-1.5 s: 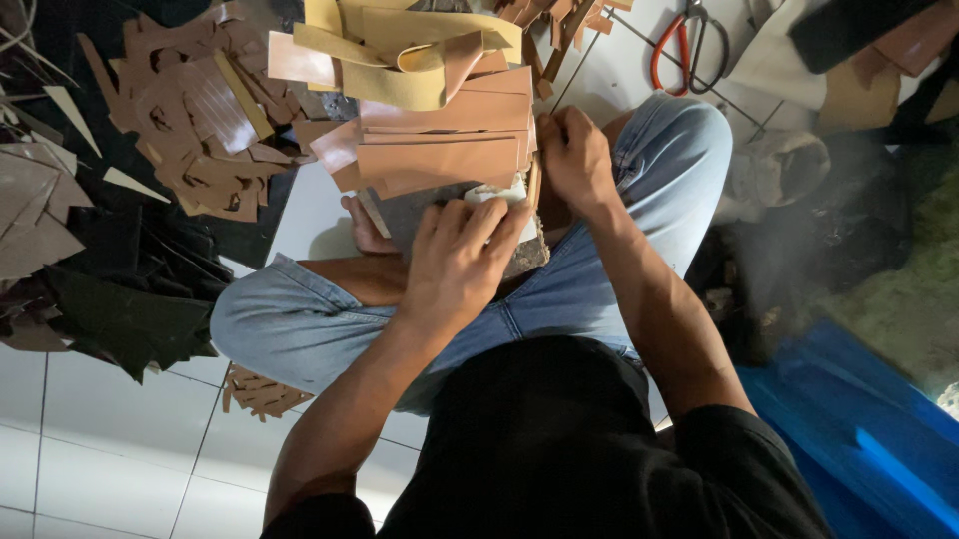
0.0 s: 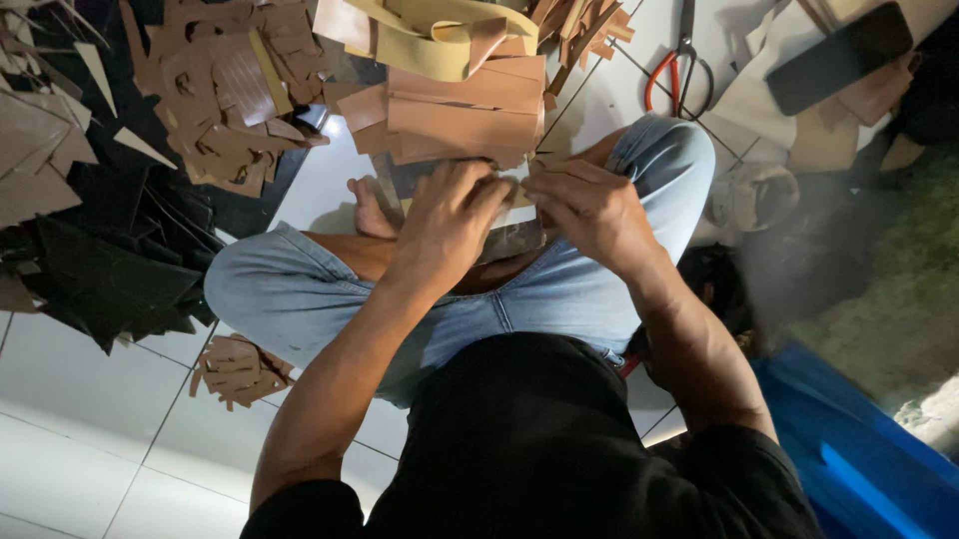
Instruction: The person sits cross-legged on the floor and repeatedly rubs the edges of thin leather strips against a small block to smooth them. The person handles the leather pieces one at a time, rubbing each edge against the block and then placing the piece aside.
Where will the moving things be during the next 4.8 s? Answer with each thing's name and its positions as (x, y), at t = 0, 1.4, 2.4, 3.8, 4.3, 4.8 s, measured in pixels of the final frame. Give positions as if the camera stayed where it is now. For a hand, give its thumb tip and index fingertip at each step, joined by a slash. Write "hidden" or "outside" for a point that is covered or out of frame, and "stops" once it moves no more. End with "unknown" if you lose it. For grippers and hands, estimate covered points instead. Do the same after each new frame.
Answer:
tan leather strip: (502, 196) (528, 190) (578, 156) (519, 200) (524, 194) (531, 198)
left hand: (496, 213)/(506, 185) (500, 209)/(530, 180) (548, 209)/(552, 194) (498, 223)/(512, 194) (499, 222)/(519, 196) (502, 221)/(533, 184)
right hand: (538, 195)/(532, 177) (555, 146)/(563, 155) (669, 162)/(678, 160) (557, 193)/(550, 167) (544, 164)/(548, 170) (555, 154)/(560, 160)

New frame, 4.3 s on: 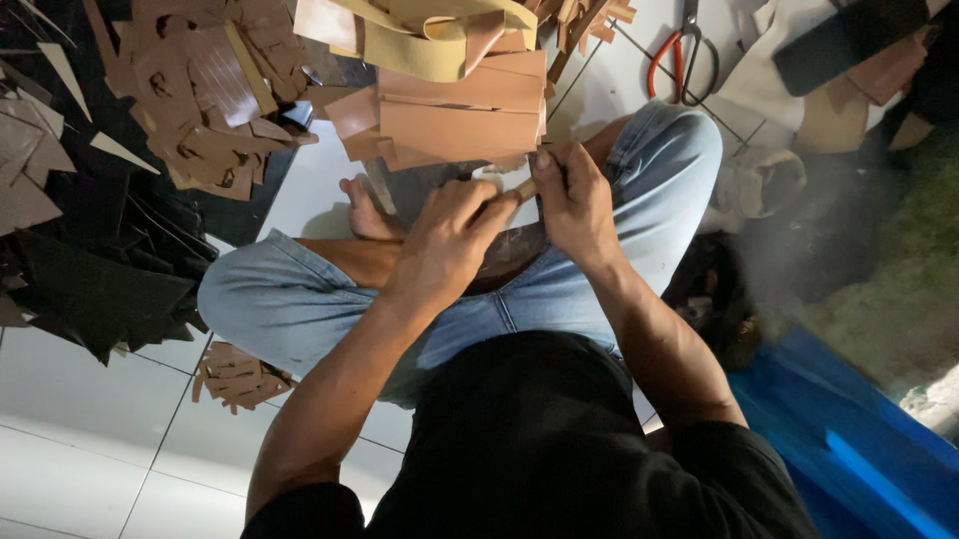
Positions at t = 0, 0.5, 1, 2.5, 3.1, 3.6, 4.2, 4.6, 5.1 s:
tan leather strip: (521, 192) (530, 194) (536, 177) hidden hidden hidden hidden hidden hidden
tan leather strip: hidden (461, 132) (461, 132) (517, 197) (522, 212) (530, 195) (524, 201) (539, 180) (556, 155)
left hand: (496, 225)/(516, 197) (499, 224)/(531, 185) (509, 225)/(527, 187) (509, 226)/(491, 190) (498, 236)/(509, 213) (510, 221)/(518, 193) (492, 230)/(518, 201) (498, 224)/(524, 192) (537, 219)/(541, 181)
right hand: (541, 158)/(546, 164) (553, 145)/(558, 151) (550, 128)/(555, 136) (547, 222)/(523, 207) (553, 223)/(532, 203) (548, 175)/(548, 173) (553, 155)/(557, 165) (563, 129)/(569, 136) (594, 83)/(598, 96)

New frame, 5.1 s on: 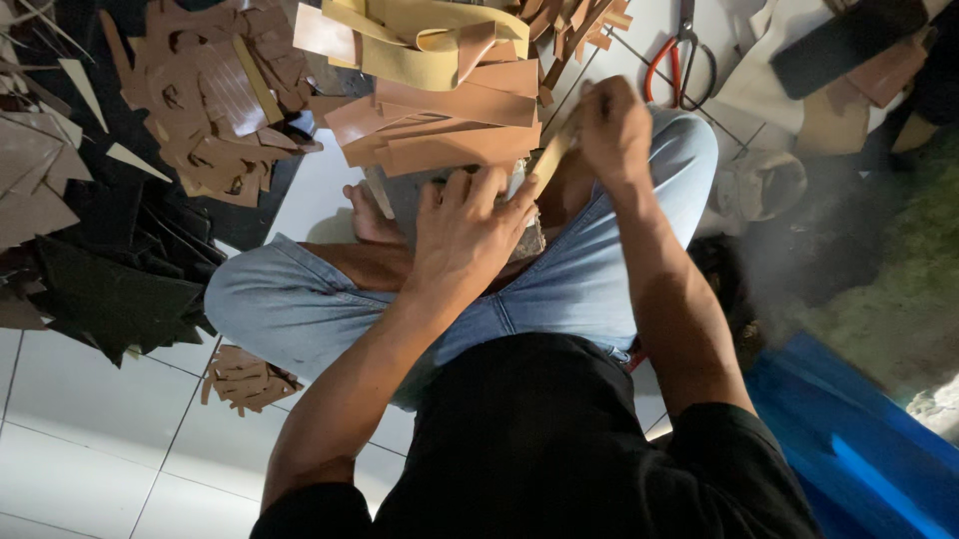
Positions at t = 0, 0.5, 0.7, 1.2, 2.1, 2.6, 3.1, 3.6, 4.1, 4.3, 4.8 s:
tan leather strip: (551, 156) (535, 183) (516, 195) (504, 207) (520, 198) (530, 192) (537, 178) (605, 104) hidden hidden hidden
tan leather strip: hidden hidden hidden hidden hidden hidden (463, 145) (463, 145) (494, 151) (492, 151) (504, 170)
left hand: (529, 217)/(533, 179) (523, 206)/(534, 185) (495, 225)/(511, 195) (503, 230)/(507, 207) (501, 222)/(515, 200) (502, 225)/(525, 194) (513, 218)/(526, 186) (506, 190)/(514, 154) (476, 185)/(485, 146) (474, 184)/(480, 155) (479, 202)/(491, 167)
right hand: (589, 86)/(594, 99) (509, 305)/(522, 290) (540, 217)/(540, 199) (544, 208)/(529, 189) (542, 167)/(542, 172) (554, 150)/(559, 159) (560, 129)/(566, 140) (656, 64)/(659, 68) (584, 145)/(592, 125) (583, 147)/(588, 127) (540, 178)/(540, 156)

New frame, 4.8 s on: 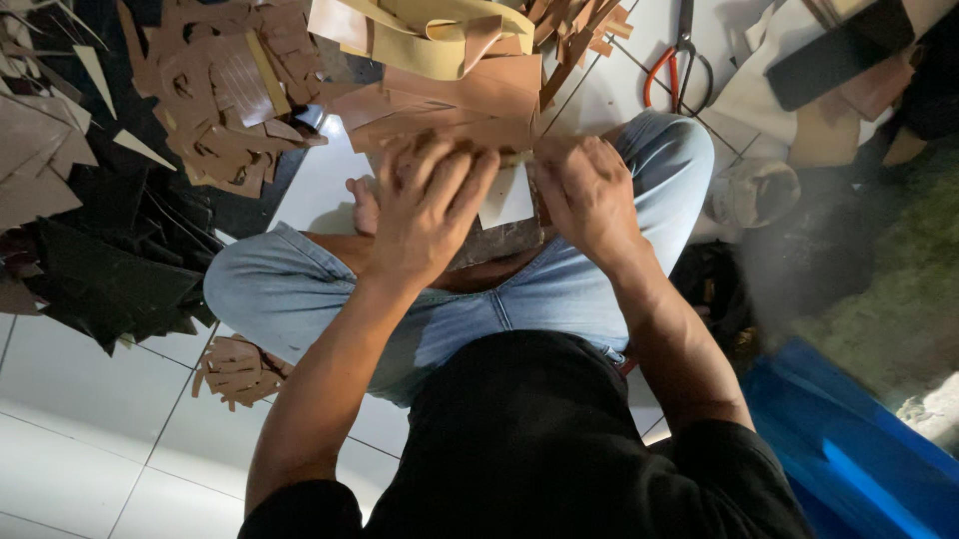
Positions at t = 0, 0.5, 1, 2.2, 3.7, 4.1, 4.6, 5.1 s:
tan leather strip: (502, 159) (504, 192) (506, 198) (521, 192) (517, 192) (505, 196) (512, 200) (524, 185)
left hand: (477, 191)/(490, 154) (487, 213)/(498, 179) (491, 220)/(506, 192) (493, 214)/(514, 193) (492, 230)/(506, 196) (490, 217)/(497, 188) (496, 221)/(506, 203) (510, 212)/(522, 183)
right hand: (537, 169)/(538, 146) (532, 195)/(527, 168) (540, 200)/(525, 180) (552, 150)/(560, 161) (533, 221)/(540, 207) (534, 202)/(527, 176) (543, 202)/(528, 188) (538, 167)/(541, 163)

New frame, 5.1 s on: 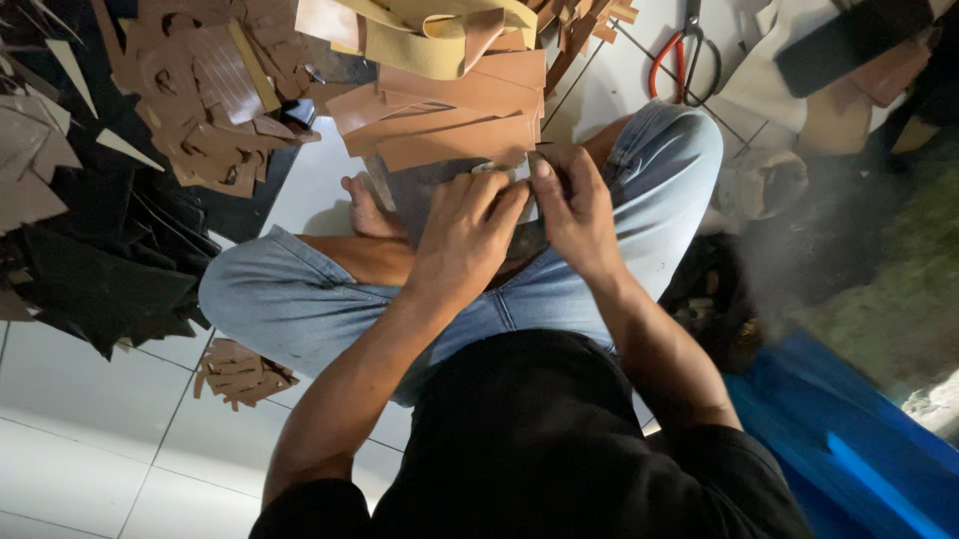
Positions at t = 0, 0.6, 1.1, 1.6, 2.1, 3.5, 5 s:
tan leather strip: (526, 186) (528, 190) (536, 176) (571, 139) hidden hidden hidden
tan leather strip: hidden hidden (457, 147) (457, 147) (491, 147) (527, 186) (570, 155)
left hand: (513, 214)/(525, 185) (503, 218)/(532, 185) (505, 216)/(531, 183) (529, 221)/(541, 189) (478, 173)/(486, 144) (517, 208)/(519, 193) (531, 226)/(544, 186)
right hand: (540, 167)/(543, 161) (550, 148)/(556, 158) (553, 128)/(562, 137) (611, 87)/(609, 86) (591, 113)/(608, 92) (542, 171)/(542, 170) (619, 96)/(615, 100)

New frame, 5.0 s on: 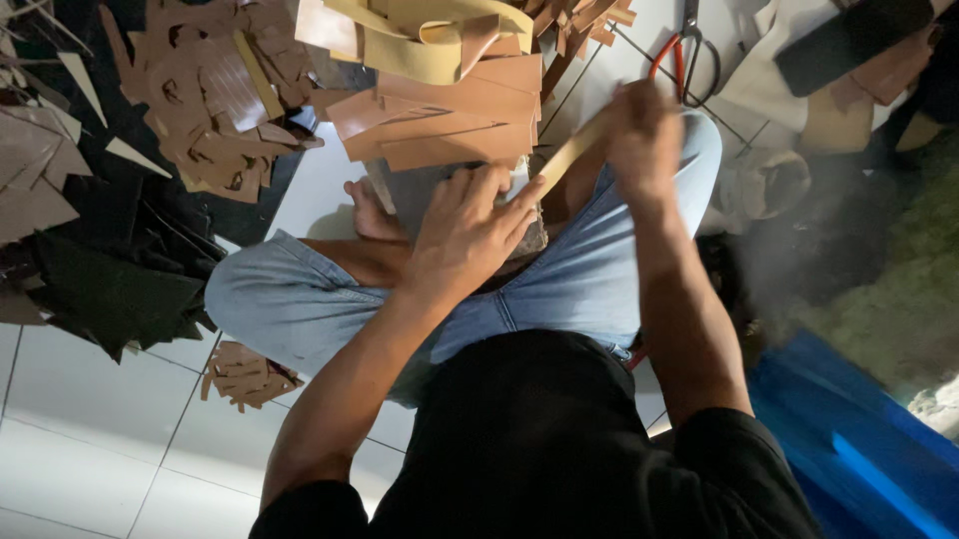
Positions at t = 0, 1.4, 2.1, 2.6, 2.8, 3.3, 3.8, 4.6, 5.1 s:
tan leather strip: (569, 150) (516, 202) (520, 191) (529, 186) (535, 176) (539, 167) (628, 34) hidden hidden
tan leather strip: hidden hidden hidden hidden hidden (457, 147) (495, 140) (510, 192) (514, 199)
left hand: (530, 220)/(542, 180) (490, 228)/(505, 202) (494, 220)/(507, 195) (497, 216)/(518, 184) (499, 217)/(522, 182) (523, 214)/(532, 181) (487, 163)/(480, 120) (501, 212)/(498, 180) (489, 220)/(501, 193)
right hand: (619, 91)/(615, 95) (548, 212)/(528, 194) (541, 157)/(543, 162) (554, 138)/(559, 145) (556, 129)/(563, 137) (556, 111)/(565, 119) (652, 48)/(669, 47) (531, 199)/(528, 176) (553, 203)/(533, 194)

